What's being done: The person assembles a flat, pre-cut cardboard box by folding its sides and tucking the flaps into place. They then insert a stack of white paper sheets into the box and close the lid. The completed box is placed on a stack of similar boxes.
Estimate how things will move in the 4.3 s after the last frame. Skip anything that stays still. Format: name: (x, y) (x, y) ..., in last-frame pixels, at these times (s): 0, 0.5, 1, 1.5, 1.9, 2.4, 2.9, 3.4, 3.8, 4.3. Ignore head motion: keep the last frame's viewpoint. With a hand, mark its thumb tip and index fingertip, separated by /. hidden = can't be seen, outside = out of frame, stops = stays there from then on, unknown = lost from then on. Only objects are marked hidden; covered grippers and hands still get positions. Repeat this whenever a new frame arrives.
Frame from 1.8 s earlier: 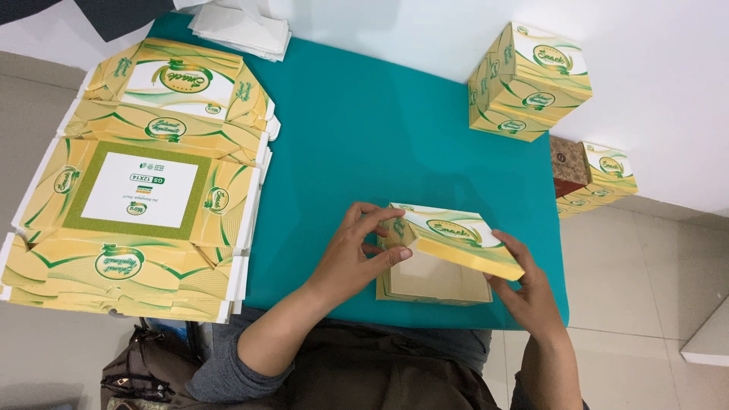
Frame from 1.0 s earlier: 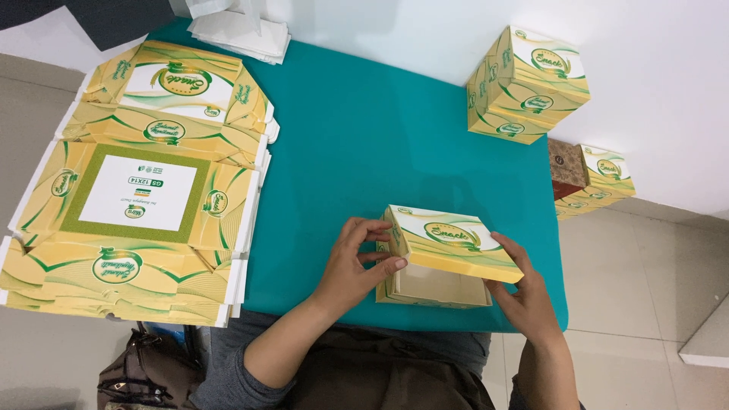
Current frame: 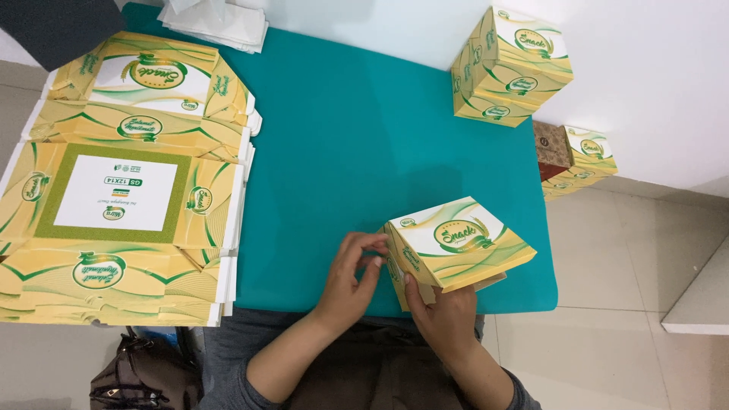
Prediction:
assembled yellow snack box: (453, 248) (501, 244) (506, 235) (490, 235) (483, 227) (500, 247) (564, 223) (647, 42) (618, 12) (616, 9)
left hand: (379, 257)/(387, 239) (450, 295)/(463, 263) (400, 275)/(415, 252) (393, 282)/(408, 260) (398, 285)/(417, 267) (398, 294)/(407, 260) (441, 246)/(430, 194) (543, 71)/(529, 23) (523, 52)/(510, 14) (509, 61)/(493, 21)
right hand: (408, 279)/(419, 257) (518, 261)/(530, 234) (487, 273)/(486, 249) (469, 285)/(472, 255) (456, 293)/(463, 266) (459, 295)/(471, 264) (489, 256)/(526, 216) (599, 89)/(638, 61) (580, 55)/(608, 34) (577, 59)/(607, 42)

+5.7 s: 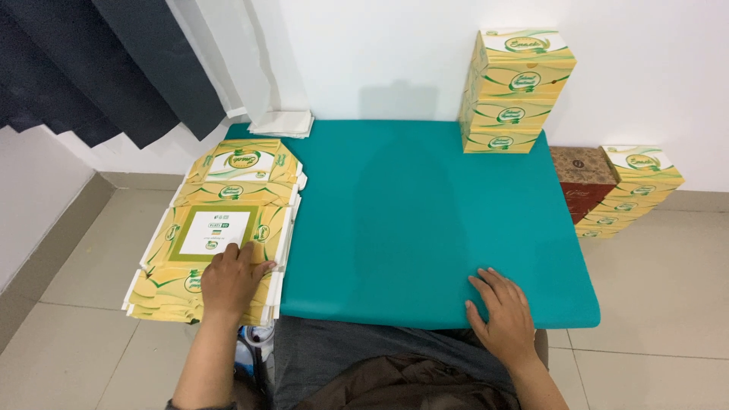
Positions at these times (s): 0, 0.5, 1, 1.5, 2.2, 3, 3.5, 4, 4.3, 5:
flat pre-cut snack box blank: (216, 225) (220, 228) (224, 226) (227, 195) (299, 150) (397, 211) (396, 212) (396, 199) (395, 206) (391, 215)
left hand: (274, 264)/(247, 245) (261, 262)/(254, 252) (259, 261)/(252, 268) (215, 220)/(214, 230) (200, 168)/(190, 175) (321, 252)/(322, 251) (413, 295)/(419, 276) (409, 295)/(420, 272) (408, 297)/(418, 276) (404, 301)/(409, 283)
right hand: (467, 302)/(471, 279) (466, 299)/(466, 279) (464, 302)/(469, 278) (465, 302)/(470, 278) (467, 295)/(470, 271) (457, 271)/(463, 266) (459, 279)/(462, 271) (424, 321)/(425, 289) (417, 312)/(425, 267) (409, 292)/(418, 258)

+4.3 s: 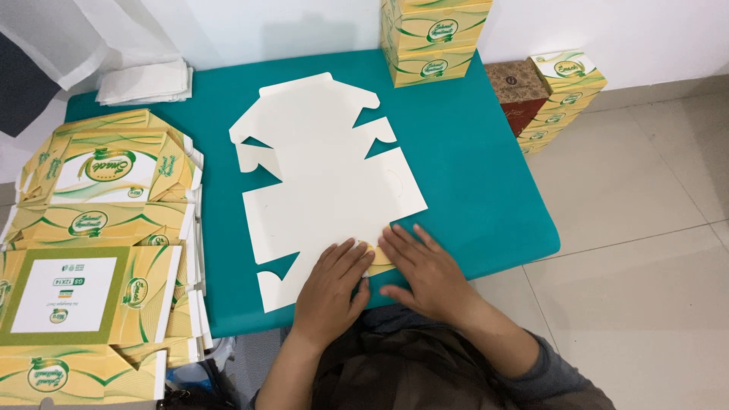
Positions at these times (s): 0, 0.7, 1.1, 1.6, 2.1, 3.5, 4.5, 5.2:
flat pre-cut snack box blank: (326, 191) (327, 195) (326, 191) (326, 185) (329, 184) (338, 205) (334, 205) (340, 220)
left hand: (366, 280)/(373, 253) (363, 287)/(364, 264) (270, 310)/(246, 294) (348, 309)/(342, 272) (351, 279)/(314, 236) (298, 266)/(274, 249) (347, 294)/(322, 244) (359, 316)/(377, 283)
right hand: (379, 292)/(378, 240) (366, 274)/(368, 232) (425, 245)/(421, 218) (392, 278)/(390, 247) (389, 277)/(390, 246) (403, 232)/(411, 220) (416, 251)/(418, 207) (441, 265)/(438, 229)

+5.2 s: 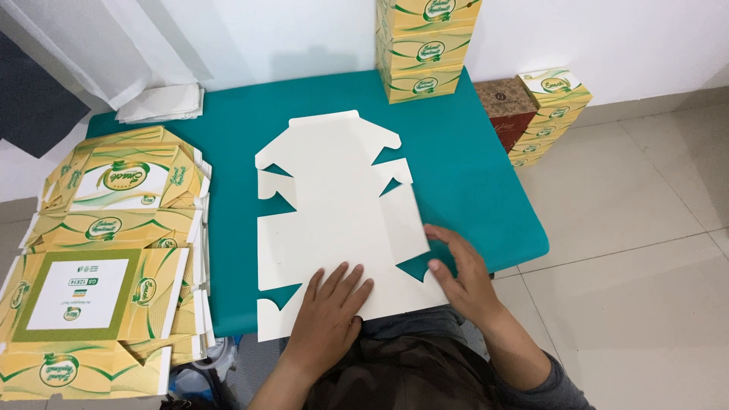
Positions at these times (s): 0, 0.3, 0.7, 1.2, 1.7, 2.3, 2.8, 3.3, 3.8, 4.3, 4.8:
flat pre-cut snack box blank: (337, 222) (332, 225) (334, 223) (329, 223) (337, 220) (339, 220) (341, 219) (354, 242) (347, 233) (345, 211) (313, 228)
left hand: (355, 314)/(372, 282) (364, 320)/(359, 259) (367, 323)/(366, 262) (323, 287)/(314, 258) (289, 293)/(267, 265) (340, 296)/(320, 254) (351, 270)/(308, 222) (270, 229)/(264, 243) (262, 216)/(262, 212) (305, 219)/(308, 194) (343, 307)/(329, 270)
right hand: (431, 261)/(428, 229) (382, 317)/(371, 264) (377, 255)/(370, 209) (356, 313)/(341, 274) (401, 282)/(413, 246) (343, 324)/(332, 274) (383, 317)/(356, 277) (356, 400)/(332, 370) (457, 196)/(461, 162) (474, 206)/(470, 197) (369, 397)/(350, 382)

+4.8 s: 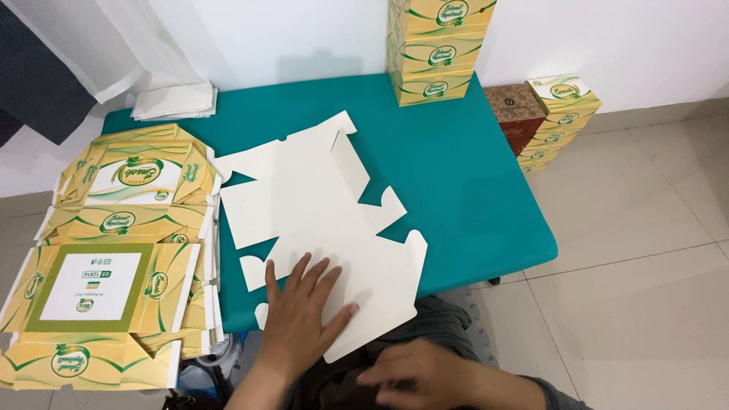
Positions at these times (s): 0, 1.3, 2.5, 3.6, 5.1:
flat pre-cut snack box blank: (323, 228) (339, 229) (333, 206) (335, 207) (332, 200)
left hand: (352, 307)/(338, 270) (376, 291)/(372, 249) (368, 309)/(372, 275) (365, 312)/(362, 274) (298, 310)/(288, 285)
right hand: (377, 397)/(359, 382) (380, 268)/(377, 224) (406, 269)/(415, 217) (384, 317)/(375, 269) (377, 303)/(365, 288)

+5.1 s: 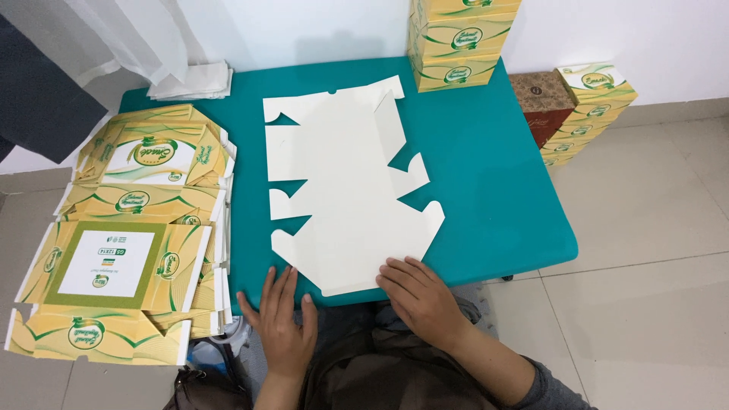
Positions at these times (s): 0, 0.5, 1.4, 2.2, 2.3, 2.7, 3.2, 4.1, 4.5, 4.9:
flat pre-cut snack box blank: (345, 188) (352, 186) (351, 191) (353, 187) (353, 188) (353, 189) (373, 212) (355, 211) (345, 213) (345, 211)
left hand: (307, 297)/(298, 272) (343, 295)/(339, 252) (290, 243)/(270, 207) (346, 217)/(323, 178) (329, 205)/(317, 177) (294, 208)/(298, 194) (413, 277)/(410, 273) (414, 261)/(395, 213) (362, 272)/(358, 244) (380, 278)/(371, 246)
right hand: (387, 295)/(375, 279) (392, 297)/(381, 279) (390, 299)/(380, 283) (391, 298)/(380, 282) (389, 299)/(381, 283) (388, 285)/(381, 277) (514, 183)/(495, 174) (422, 241)/(424, 199) (394, 290)/(387, 240) (407, 246)/(408, 199)

